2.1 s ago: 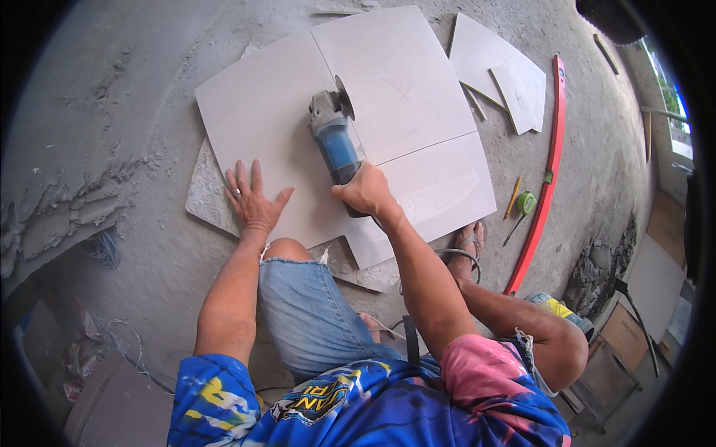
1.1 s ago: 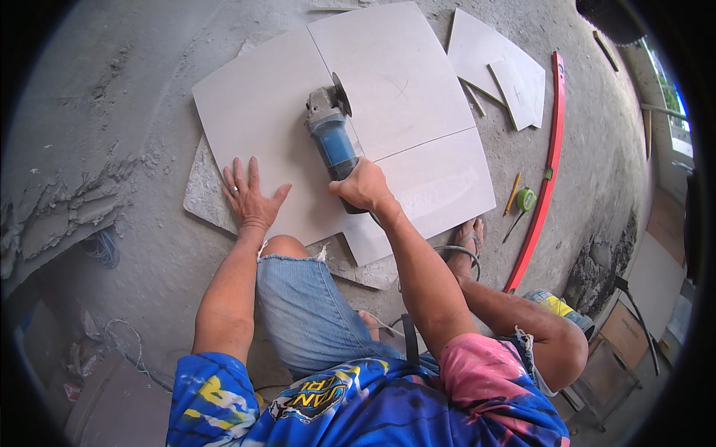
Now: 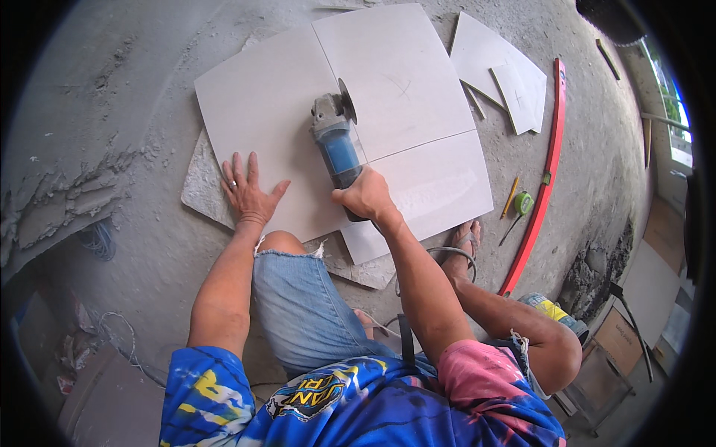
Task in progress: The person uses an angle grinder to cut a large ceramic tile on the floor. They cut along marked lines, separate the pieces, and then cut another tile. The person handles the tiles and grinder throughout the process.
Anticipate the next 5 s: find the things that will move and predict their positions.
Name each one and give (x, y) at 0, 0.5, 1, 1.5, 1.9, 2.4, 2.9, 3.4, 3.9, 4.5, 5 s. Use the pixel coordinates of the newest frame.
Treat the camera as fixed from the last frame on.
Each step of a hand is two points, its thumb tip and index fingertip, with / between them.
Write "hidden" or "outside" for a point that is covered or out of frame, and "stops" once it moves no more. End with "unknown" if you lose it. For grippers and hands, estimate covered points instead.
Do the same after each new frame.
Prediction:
blue angle grinder: (338, 143) (337, 142) (337, 143) (340, 149) (340, 153) (339, 151) (339, 153) (341, 158) stops
right hand: (338, 194)/(356, 186) (338, 193)/(355, 187) (338, 195)/(355, 188) (340, 200)/(359, 191) (341, 203)/(360, 191) (340, 202)/(358, 191) (340, 203)/(358, 192) (341, 208)/(361, 197) stops

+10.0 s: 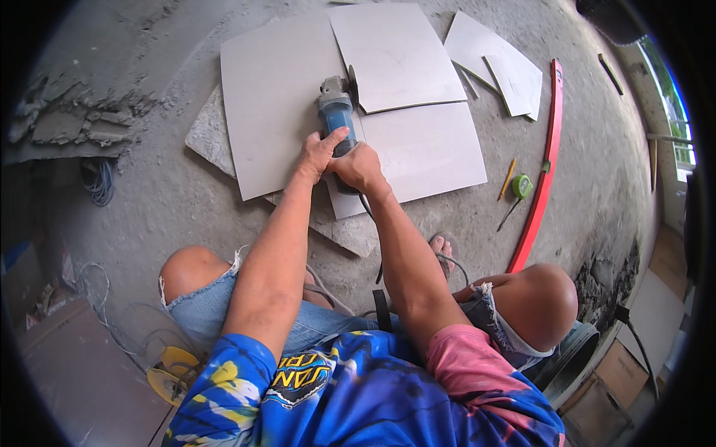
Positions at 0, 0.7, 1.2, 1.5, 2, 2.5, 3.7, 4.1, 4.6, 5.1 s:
blue angle grinder: (338, 122) (342, 127) (341, 130) (340, 131) (340, 128) (340, 130) (340, 130) (340, 130) (339, 130) (384, 101)
left hand: (345, 129)/(336, 137) (350, 136)/(338, 144) (349, 139)/(339, 148) (349, 140)/(340, 148) (350, 138)/(339, 149) (350, 139)/(339, 149) (350, 139)/(338, 150) (351, 140)/(338, 150) (349, 141)/(339, 146) (328, 111)/(345, 127)
right hand: (323, 164)/(347, 165) (329, 170)/(352, 171) (328, 174)/(352, 173) (328, 175)/(353, 174) (329, 173)/(354, 173) (329, 175)/(354, 175) (329, 175)/(354, 175) (329, 176)/(352, 175) (329, 177)/(351, 175) (362, 144)/(378, 138)

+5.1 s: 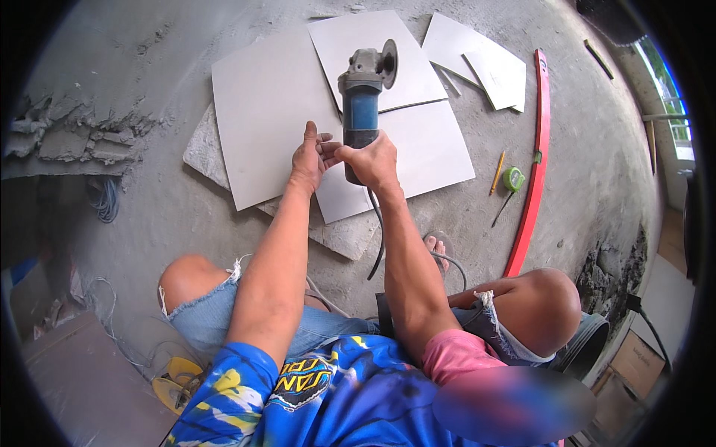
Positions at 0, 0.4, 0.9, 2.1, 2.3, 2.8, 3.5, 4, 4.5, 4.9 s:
blue angle grinder: (361, 106) (504, 97) (544, 134) (567, 142) (555, 137) (562, 142) (590, 189) (640, 313) (620, 346) (643, 324)
large notched ceramic tile: (286, 129) (286, 129) (286, 129) (286, 129) (286, 129) (302, 152) (308, 149) (302, 154) (281, 134) (265, 116)
square tile piece marked with an X: (408, 69) (382, 65) (385, 60) (451, 40) (430, 39) stops
left hand: (309, 121)/(330, 136) (342, 104)/(327, 113) (349, 91)/(342, 102) (433, 71)/(425, 73) (333, 58)/(315, 55) (221, 86)/(213, 99) (240, 58)/(221, 57) (259, 45)/(237, 46) (220, 17)/(194, 41) outside/(170, 25)
right hand: (344, 150)/(360, 143) (457, 109)/(466, 110) (505, 128)/(511, 132) (519, 128)/(521, 132) (521, 132)/(524, 135) (520, 147)/(525, 145) (538, 200)/(565, 171) (630, 330)/(643, 282) (615, 364)/(631, 301) (602, 382)/(617, 280)

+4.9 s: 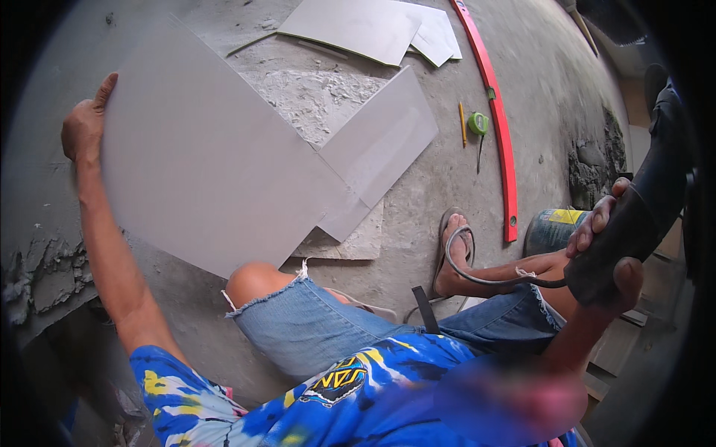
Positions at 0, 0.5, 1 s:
blue angle grinder: (640, 207) (510, 130) (441, 168)
large notched ceramic tile: (235, 168) (246, 161) (295, 182)
left hand: (117, 76)/(100, 121) (69, 51)/(52, 90) unknown
right hand: (627, 264)/(605, 180) (551, 209)/(478, 165) (479, 194)/(433, 201)

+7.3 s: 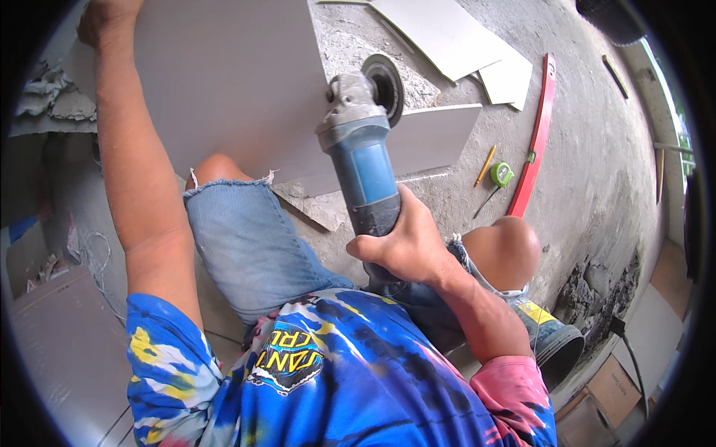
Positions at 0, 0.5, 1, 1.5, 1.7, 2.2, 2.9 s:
blue angle grinder: (364, 162) (358, 158) (337, 155) (324, 159) (326, 158) (323, 164) (324, 166)
large notched ceramic tile: (252, 101) (238, 93) (231, 91) (219, 87) stops
right hand: (356, 241)/(376, 205) (354, 238)/(368, 207) (344, 231)/(370, 202) (334, 235)/(362, 209) (327, 234)/(362, 211) (335, 238)/(359, 211) (336, 238)/(359, 212)

